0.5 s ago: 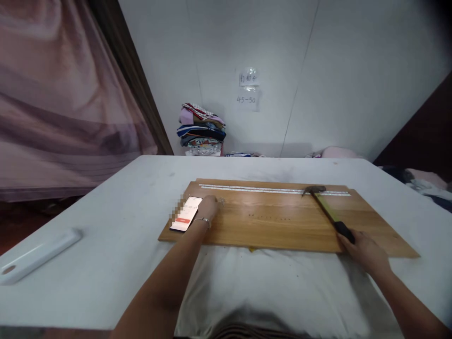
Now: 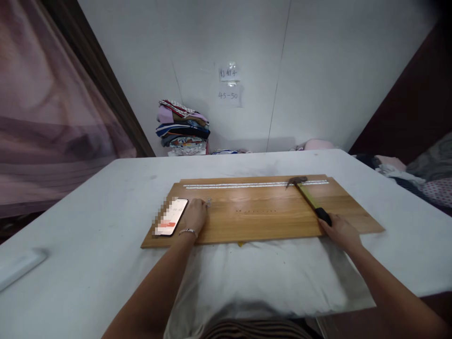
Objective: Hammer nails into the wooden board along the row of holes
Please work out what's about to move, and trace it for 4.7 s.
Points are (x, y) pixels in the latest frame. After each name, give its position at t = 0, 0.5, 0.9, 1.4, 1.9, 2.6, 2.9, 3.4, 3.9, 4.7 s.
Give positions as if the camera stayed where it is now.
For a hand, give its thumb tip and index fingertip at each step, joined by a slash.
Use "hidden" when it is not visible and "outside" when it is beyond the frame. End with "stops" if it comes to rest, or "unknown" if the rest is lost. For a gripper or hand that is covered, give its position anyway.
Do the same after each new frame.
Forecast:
claw hammer with yellow and black handle: (311, 201) (311, 202) (312, 202) (312, 200) (313, 201) (311, 202) (309, 201) (307, 201) (312, 219) (288, 229)
left hand: (203, 203)/(204, 205) (204, 203)/(206, 200) (205, 205)/(207, 205) (205, 209)/(207, 210) (210, 209)/(212, 209) (213, 214)/(214, 216) (215, 216)/(218, 217) (216, 216)/(217, 219) (216, 215)/(221, 216) (234, 212)/(235, 202)
right hand: (321, 218)/(325, 219) (321, 218)/(325, 219) (321, 221)/(326, 221) (322, 220)/(327, 221) (321, 220)/(326, 220) (322, 220)/(327, 220) (322, 220)/(327, 219) (322, 221)/(326, 222) (317, 239)/(312, 233) (277, 211)/(274, 208)

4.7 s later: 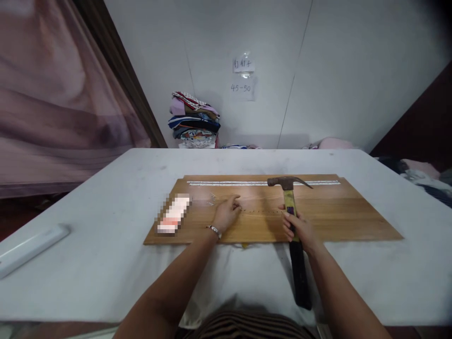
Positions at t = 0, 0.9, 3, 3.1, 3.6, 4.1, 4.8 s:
claw hammer with yellow and black handle: (294, 234) (286, 243) stops
right hand: (283, 212)/(280, 208) (274, 222)/(269, 215) (272, 223)/(268, 216) stops

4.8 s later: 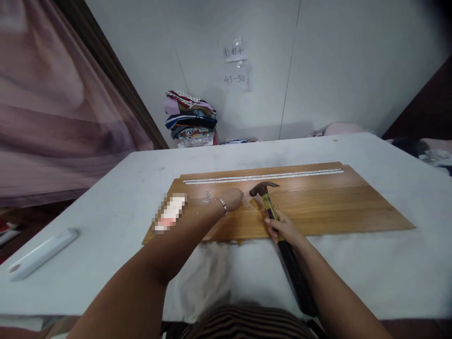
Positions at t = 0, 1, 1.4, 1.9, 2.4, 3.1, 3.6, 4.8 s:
claw hammer with yellow and black handle: (282, 238) (281, 238) (282, 239) (281, 239) (281, 240) (270, 247) (267, 247) (266, 248)
right hand: (264, 220)/(263, 215) (264, 220)/(263, 215) (264, 220)/(262, 215) (264, 220)/(263, 216) (263, 222)/(264, 218) (252, 226)/(260, 234) (246, 225)/(256, 230) (244, 227)/(251, 229)

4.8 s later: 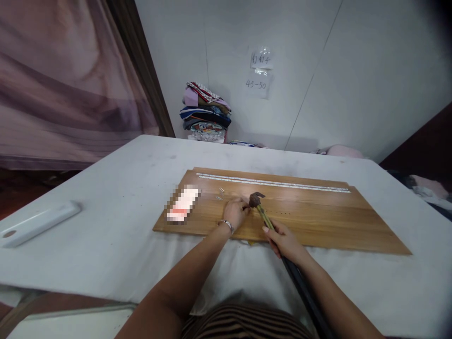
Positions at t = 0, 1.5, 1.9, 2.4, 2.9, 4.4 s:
right hand: (261, 227)/(264, 231) (260, 228)/(259, 228) (260, 228)/(258, 228) (259, 228)/(257, 227) stops

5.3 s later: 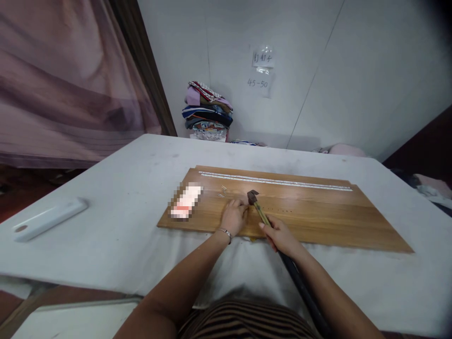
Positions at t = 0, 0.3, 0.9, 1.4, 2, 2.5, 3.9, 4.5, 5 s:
claw hammer with yellow and black handle: (278, 247) (278, 246) (276, 238) (226, 219) (221, 239) stops
left hand: (245, 210)/(249, 210) (246, 210)/(249, 210) (250, 204)/(254, 205) (250, 188)/(246, 192) (246, 206)/(243, 214) stops
right hand: (258, 223)/(258, 225) (258, 223)/(258, 224) (260, 218)/(261, 218) (234, 222)/(237, 197) (233, 262)/(224, 260) (234, 260)/(224, 258) stops

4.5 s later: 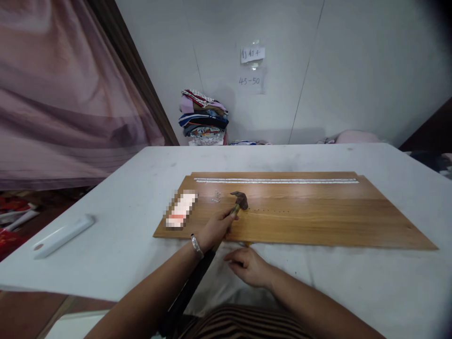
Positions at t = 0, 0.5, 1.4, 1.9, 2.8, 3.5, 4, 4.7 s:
right hand: (230, 266)/(221, 263) (230, 267)/(221, 263) (233, 255)/(225, 255) (286, 197)/(286, 188) (291, 199)/(287, 194) stops

